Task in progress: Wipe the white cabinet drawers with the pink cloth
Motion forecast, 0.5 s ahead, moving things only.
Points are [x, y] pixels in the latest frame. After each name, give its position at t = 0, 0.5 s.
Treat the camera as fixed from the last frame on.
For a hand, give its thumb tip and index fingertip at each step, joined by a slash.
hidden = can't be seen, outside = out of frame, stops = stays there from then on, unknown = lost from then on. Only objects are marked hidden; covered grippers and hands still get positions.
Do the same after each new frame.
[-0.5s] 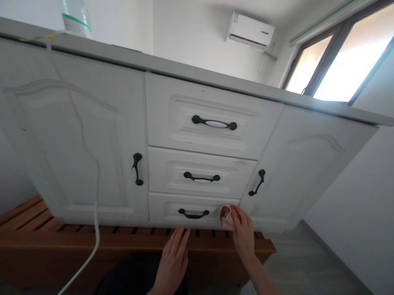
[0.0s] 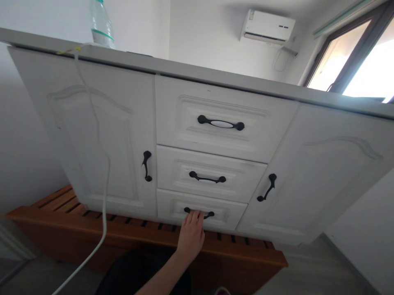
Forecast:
pink cloth: [229, 237] [223, 263]
white drawer with black handle: [199, 212] [195, 242]
left hand: [197, 228]/[203, 214] [197, 263]/[203, 253]

